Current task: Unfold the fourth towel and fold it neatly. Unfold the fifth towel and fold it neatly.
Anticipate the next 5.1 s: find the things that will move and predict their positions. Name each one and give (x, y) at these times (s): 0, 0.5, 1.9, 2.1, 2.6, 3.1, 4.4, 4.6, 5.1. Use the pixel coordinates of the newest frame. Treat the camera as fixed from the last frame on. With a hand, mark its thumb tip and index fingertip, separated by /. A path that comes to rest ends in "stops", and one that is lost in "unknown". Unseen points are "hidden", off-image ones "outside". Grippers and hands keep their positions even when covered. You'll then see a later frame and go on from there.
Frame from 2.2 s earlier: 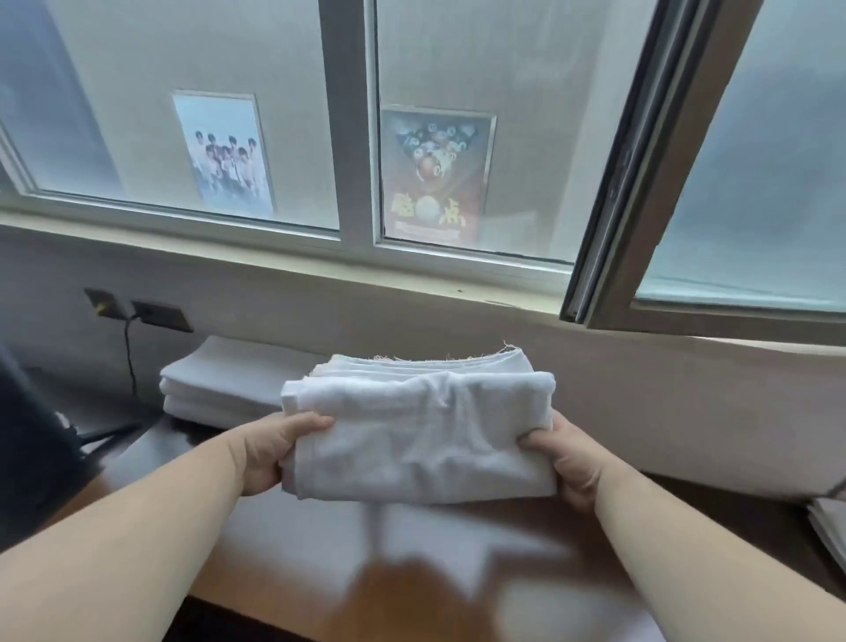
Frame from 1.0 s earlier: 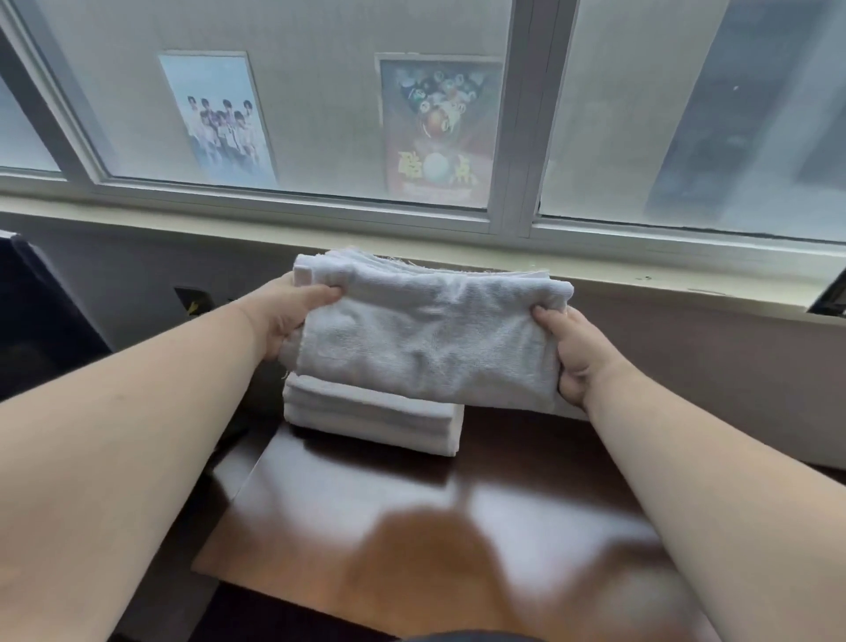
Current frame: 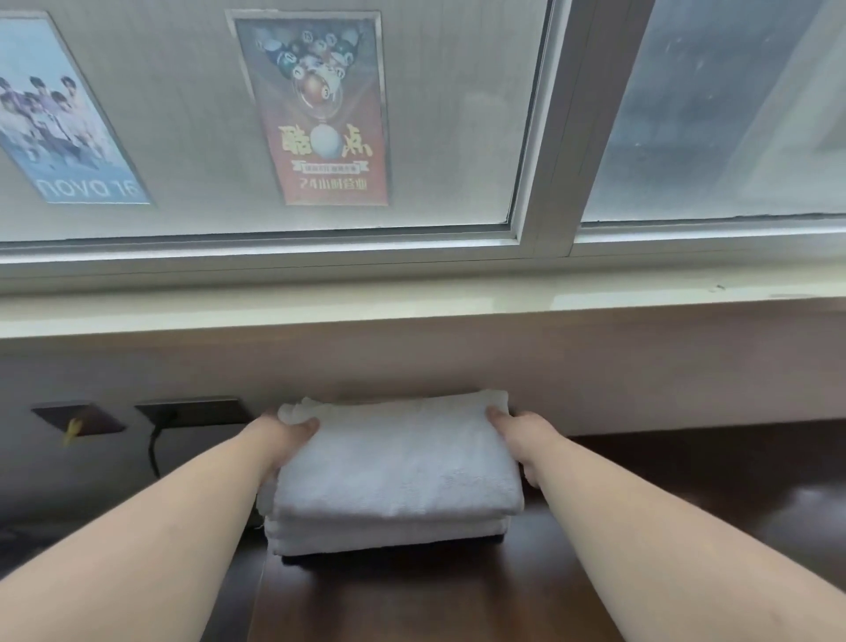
left hand: (323, 411)/(279, 418) (322, 426)/(311, 418) (380, 434)/(375, 400) (313, 422)/(280, 415) (288, 459)/(272, 465) (294, 471)/(271, 477) (608, 443)/(590, 383) outside outside
right hand: (485, 405)/(492, 416) (487, 395)/(488, 391) (433, 438)/(443, 403) (433, 438)/(447, 403) (433, 437)/(450, 404) (432, 437)/(448, 403) (701, 418)/(711, 371) outside unknown

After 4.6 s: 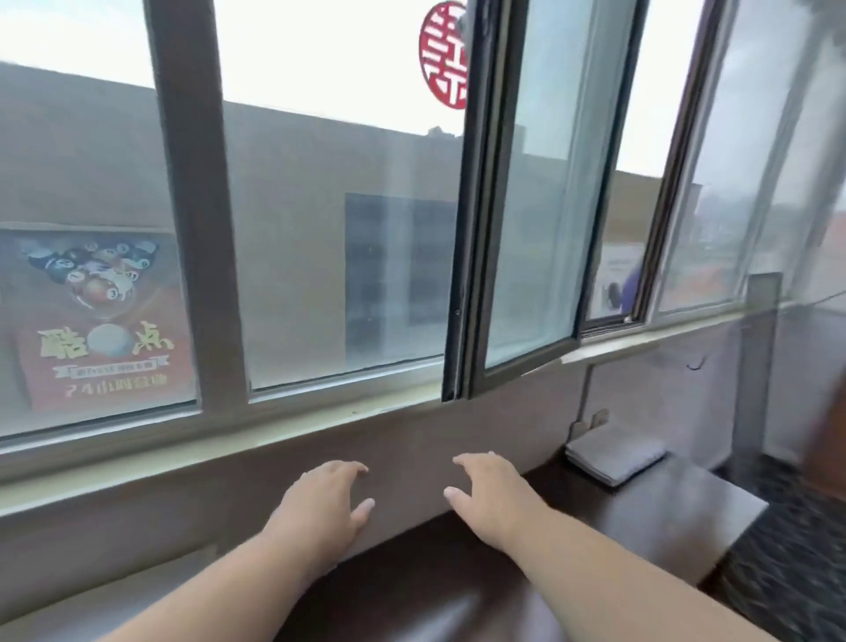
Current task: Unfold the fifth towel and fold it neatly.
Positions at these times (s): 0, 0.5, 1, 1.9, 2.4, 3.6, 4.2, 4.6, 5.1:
folded white terry towel: (615, 453) (615, 453) (615, 453) (615, 453) (615, 453) (615, 453) (622, 445) (631, 442) (631, 408)
left hand: (376, 495)/(370, 462) (657, 478)/(627, 437) (682, 424)/(661, 398) (684, 414)/(658, 397) (649, 420)/(626, 410) (625, 472)/(612, 456) (615, 447)/(608, 442) (619, 444)/(611, 438) (665, 424)/(660, 420)
right hand: (448, 487)/(457, 454) (732, 490)/(728, 464) (746, 439)/(752, 418) (724, 414)/(712, 395) (690, 417)/(678, 405) (661, 455)/(639, 444) (661, 437)/(648, 435) (643, 428)/(641, 460) (639, 399)/(632, 400)

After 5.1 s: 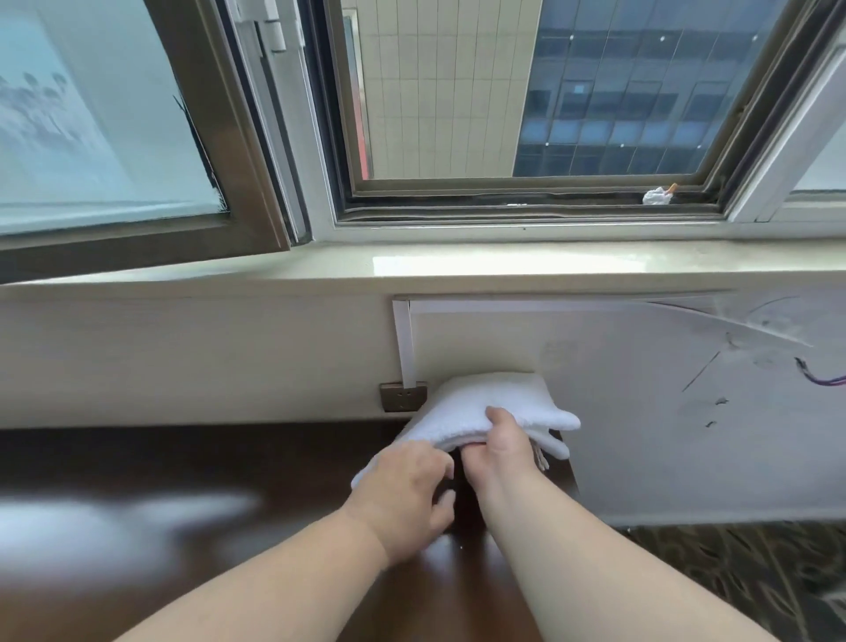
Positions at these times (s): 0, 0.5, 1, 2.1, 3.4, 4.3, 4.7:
folded white terry towel: (473, 414) (479, 358) (326, 393) hidden outside outside outside
left hand: (443, 497)/(443, 483) (411, 344)/(426, 365) (203, 398)/(204, 409) unknown
right hand: (480, 407)/(474, 402) (505, 359)/(510, 355) (416, 353)/(414, 348) outside outside outside outside

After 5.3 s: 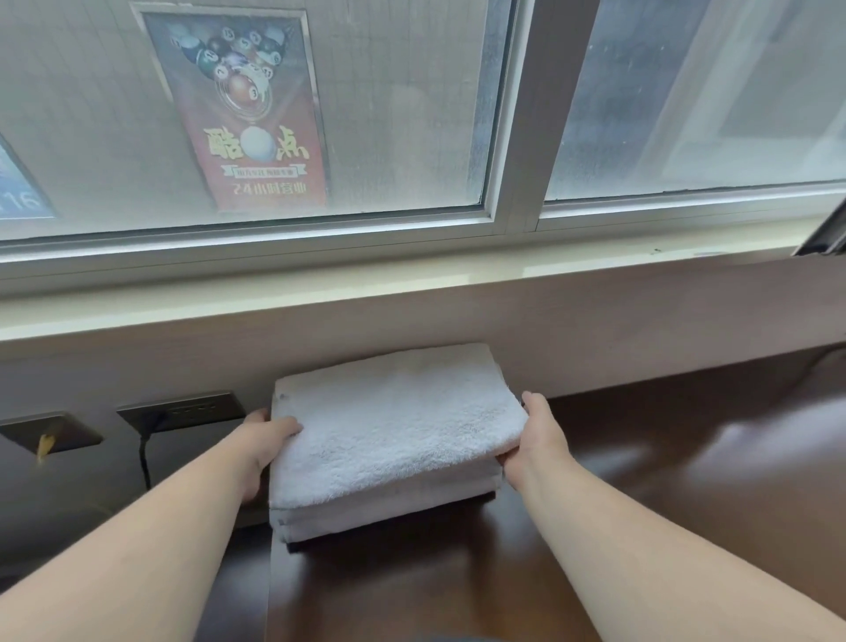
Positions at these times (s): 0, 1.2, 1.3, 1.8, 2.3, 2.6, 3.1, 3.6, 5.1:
left hand: (300, 427)/(282, 421) (284, 381)/(280, 380) (293, 373)/(282, 378) (294, 374)/(269, 378) (314, 372)/(281, 349) (395, 410)/(385, 375) (356, 459)/(386, 400) (299, 481)/(355, 412) (298, 470)/(291, 483)
right hand: (509, 397)/(497, 403) (478, 348)/(484, 343) (474, 350)/(483, 345) (484, 352)/(487, 356) (447, 351)/(452, 339) (409, 389)/(429, 357) (419, 401)/(429, 369) (458, 452)/(430, 395) (491, 429)/(501, 426)

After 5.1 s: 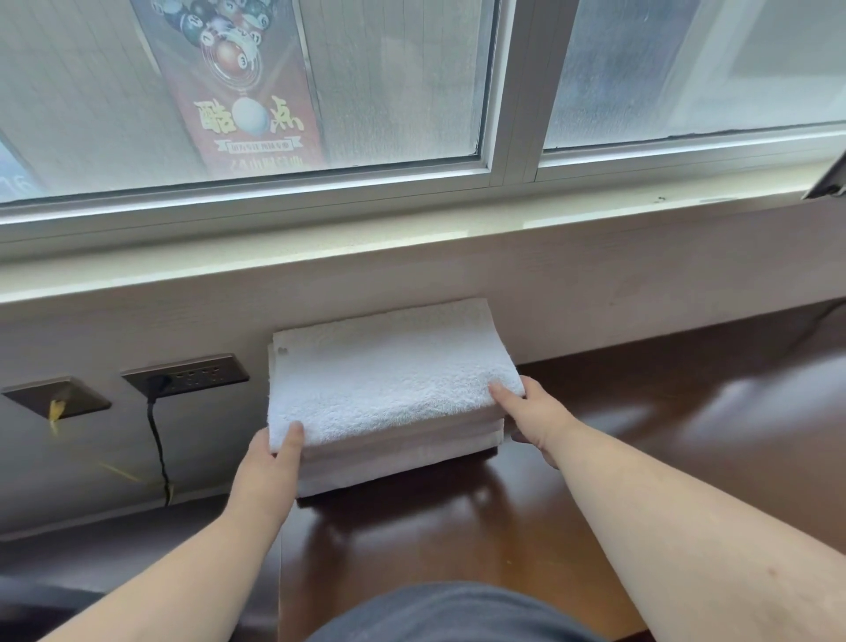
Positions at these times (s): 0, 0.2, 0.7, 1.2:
left hand: (301, 425)/(295, 438) (297, 422)/(299, 442) (298, 385)/(276, 396) (376, 398)/(356, 364)
right hand: (490, 383)/(500, 381) (495, 375)/(499, 377) (493, 364)/(509, 358) (437, 376)/(451, 340)

